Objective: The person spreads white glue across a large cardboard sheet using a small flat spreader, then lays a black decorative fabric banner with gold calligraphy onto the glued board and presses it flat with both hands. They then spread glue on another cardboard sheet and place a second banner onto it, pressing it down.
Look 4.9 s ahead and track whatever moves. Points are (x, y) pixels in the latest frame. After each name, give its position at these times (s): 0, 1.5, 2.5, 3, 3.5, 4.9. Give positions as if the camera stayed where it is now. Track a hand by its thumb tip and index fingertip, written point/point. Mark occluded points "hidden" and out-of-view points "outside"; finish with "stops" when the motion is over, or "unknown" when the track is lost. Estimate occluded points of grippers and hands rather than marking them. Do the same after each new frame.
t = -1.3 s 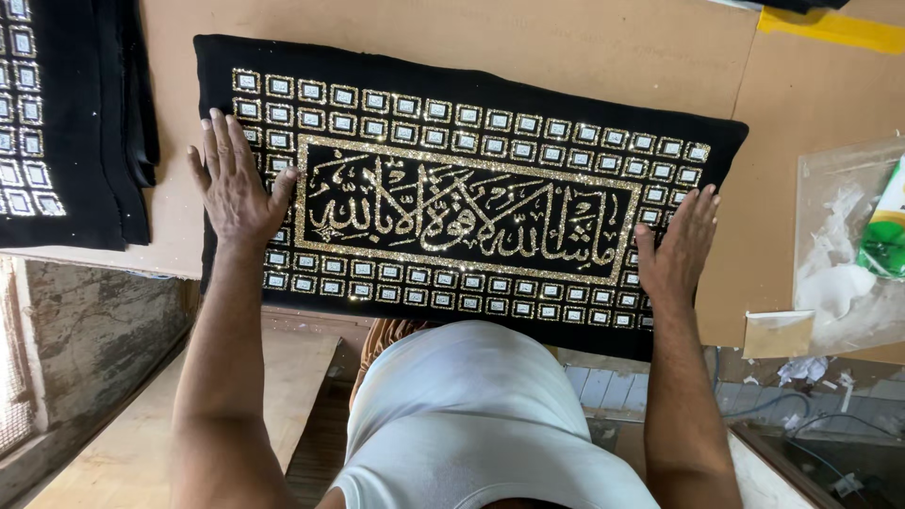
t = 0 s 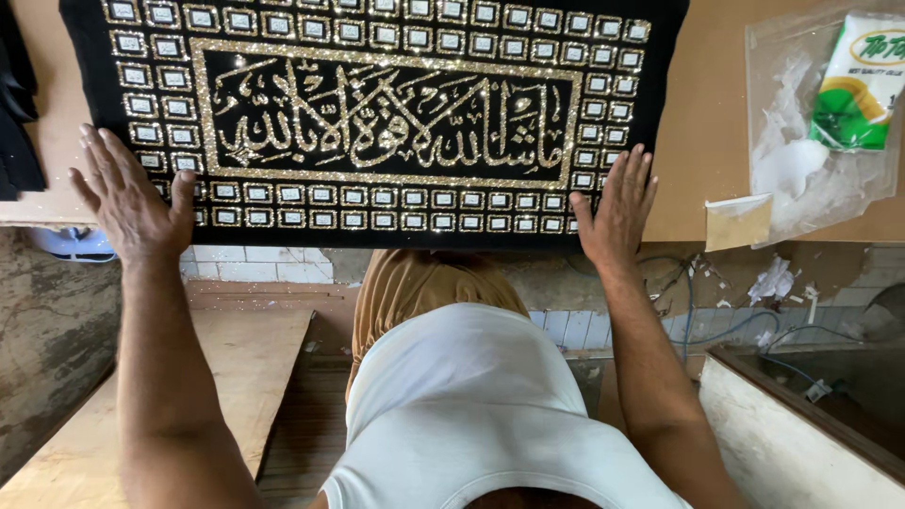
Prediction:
black banner with gold calligraphy: (387, 119) (386, 127) (402, 165) (391, 157) (361, 110) outside
left hand: (187, 171)/(98, 128) (155, 204)/(71, 184) (206, 55)/outside (222, 144)/(131, 102) (238, 188)/(165, 178) (321, 150)/(306, 136)
right hand: (575, 193)/(626, 154) (524, 248)/(549, 185) (604, 72)/(670, 22) (586, 155)/(650, 119) (536, 219)/(579, 171) (567, 212)/(580, 196)

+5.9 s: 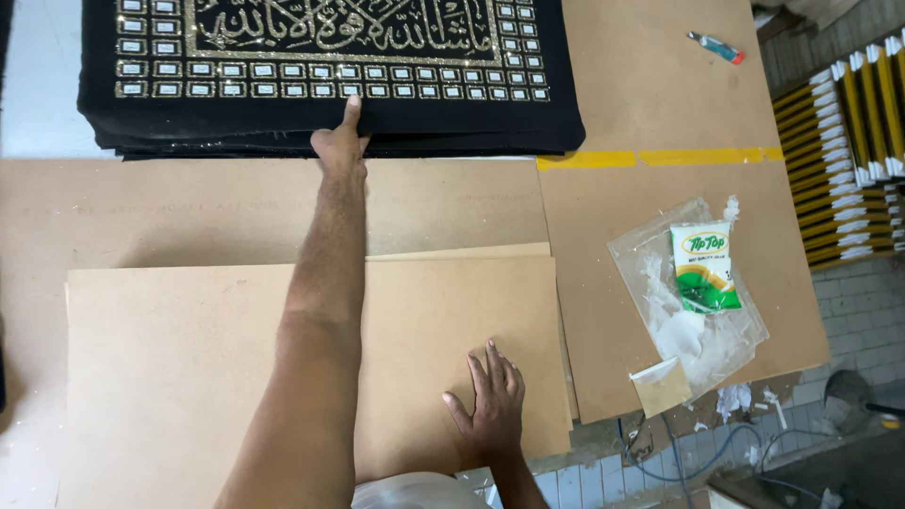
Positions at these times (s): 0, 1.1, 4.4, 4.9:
black banner with gold calligraphy: (339, 42) (345, 96) stops
small flat glue spreader: (660, 387) (660, 387) (661, 350) (612, 406)
left hand: (356, 85)/(345, 101) (278, 357)/(218, 274) outside unknown
right hand: (447, 396)/(473, 355) (450, 375)/(475, 337) (611, 345)/(603, 334) (592, 392)/(580, 373)

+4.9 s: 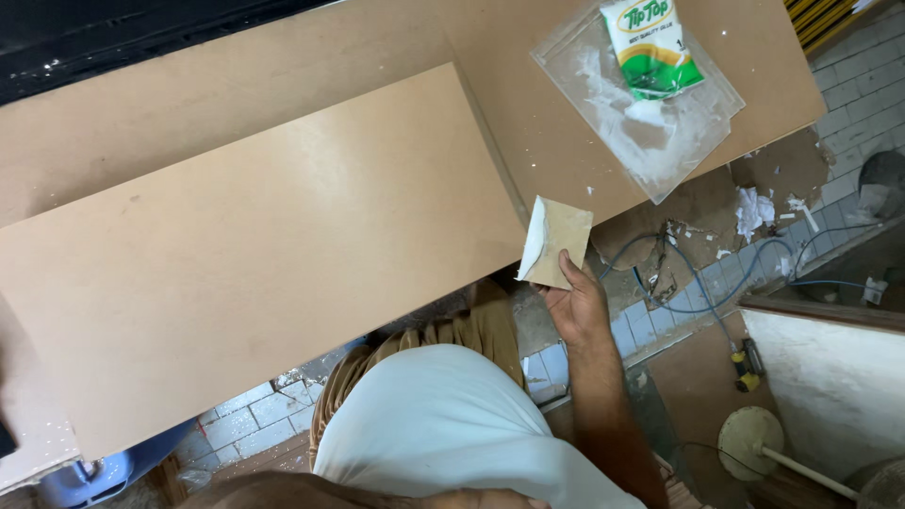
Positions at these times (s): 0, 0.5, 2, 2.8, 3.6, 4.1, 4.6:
large cardboard sheet: (262, 257) (262, 257) (377, 208) (399, 203) (309, 234) (289, 250) (315, 234)
small flat glue spreader: (554, 243) (497, 277) (245, 349) (266, 353) (530, 217) (495, 261) (410, 271)
right hand: (568, 253)/(555, 240) (511, 301)/(518, 279) (291, 360)/(287, 344) (310, 359)/(314, 345) (542, 245)/(547, 228) (518, 291)/(515, 265) (445, 289)/(444, 286)

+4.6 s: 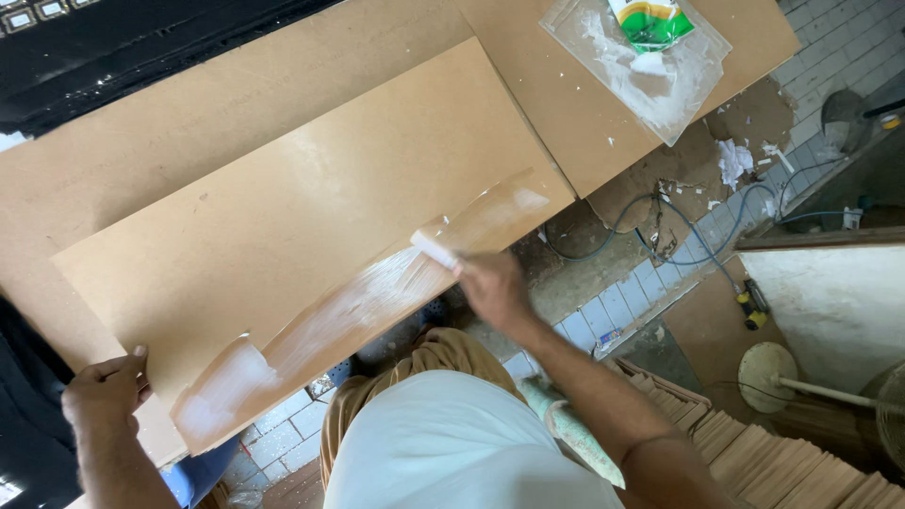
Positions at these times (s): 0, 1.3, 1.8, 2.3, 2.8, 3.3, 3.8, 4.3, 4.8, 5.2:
large cardboard sheet: (322, 240) (369, 200) (373, 210) (378, 202) (372, 199) (300, 210) (239, 214) (289, 115) (329, 148) (359, 162)
small flat glue spreader: (436, 250) (435, 195) (352, 243) (284, 383) (295, 383) (445, 286) (548, 212) (582, 202) (508, 232) (460, 303)
left hand: (143, 350)/(135, 363) (230, 289)/(220, 302) (234, 291)/(225, 303) (236, 286)/(226, 299) (221, 283)/(215, 290) (183, 267)/(177, 275) (51, 365)/(45, 334) (380, 307)/(384, 303) (315, 271)/(301, 246) (338, 265)/(310, 224)
right hand: (465, 268)/(463, 265) (441, 217)/(443, 208) (360, 263)/(354, 248) (312, 385)/(309, 378) (316, 393)/(316, 381) (456, 305)/(449, 294) (560, 232)/(557, 221) (594, 219)/(592, 206) (526, 249)/(519, 239) (483, 317)/(465, 302)

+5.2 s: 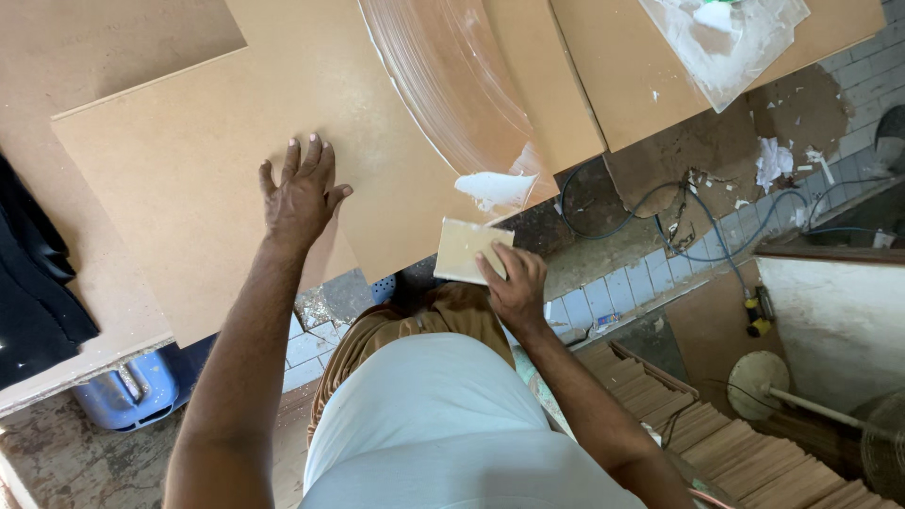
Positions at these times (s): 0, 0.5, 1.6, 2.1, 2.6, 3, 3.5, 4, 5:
large cardboard sheet: (389, 85) (410, 101) (433, 107) (484, 174) (346, 168) (311, 175) (290, 207) (293, 209) (328, 173)
small flat glue spreader: (472, 252) (443, 222) (564, 267) (695, 292) (585, 149) (533, 147) (653, 83) (659, 75) (564, 154)
left hand: (351, 192)/(329, 145) (369, 185)/(346, 136) (406, 216)/(401, 185) (338, 231)/(266, 164) (245, 343)/(146, 303) (189, 374)/(107, 366) (182, 364)/(98, 352) (186, 369)/(86, 354) (216, 370)/(109, 341)
right hand: (493, 270)/(478, 250) (463, 252)/(459, 234) (574, 288)/(561, 276) (699, 306)/(692, 300) (603, 164)/(595, 158) (552, 156)/(543, 155) (654, 108)/(659, 97) (659, 97)/(663, 87) (564, 178)/(564, 156)

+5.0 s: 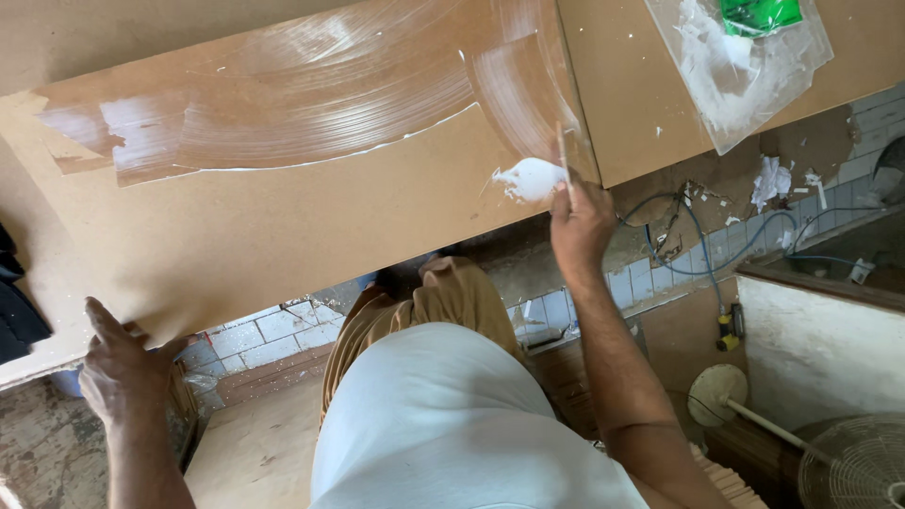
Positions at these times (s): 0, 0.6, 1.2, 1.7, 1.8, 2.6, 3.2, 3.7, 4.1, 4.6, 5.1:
large cardboard sheet: (318, 148) (336, 136) (346, 134) (348, 136) (347, 140) (343, 138) (342, 134) (349, 129) (350, 130) (348, 130) (361, 128)
small flat glue spreader: (564, 163) (581, 97) (467, 101) (288, 266) (337, 154) (570, 33) (382, 88) (262, 288) (299, 274) (377, 139) (303, 228)
left hand: (191, 344)/(79, 308) (230, 318)/(112, 282) (241, 309)/(121, 274) (247, 307)/(133, 276) (249, 304)/(129, 275) (257, 303)/(143, 277) (253, 304)/(134, 275) (259, 298)/(137, 272) (254, 295)/(134, 272) (241, 308)/(122, 282) (152, 236)/(136, 230)
right hand: (561, 188)/(564, 165) (571, 117)/(576, 104) (487, 142)/(483, 114) (328, 281)/(318, 275) (370, 179)/(359, 160) (567, 47)/(569, 37) (404, 118)/(399, 101) (298, 280)/(293, 276) (341, 282)/(328, 271) (394, 165)/(390, 153) (321, 246)/(323, 229)

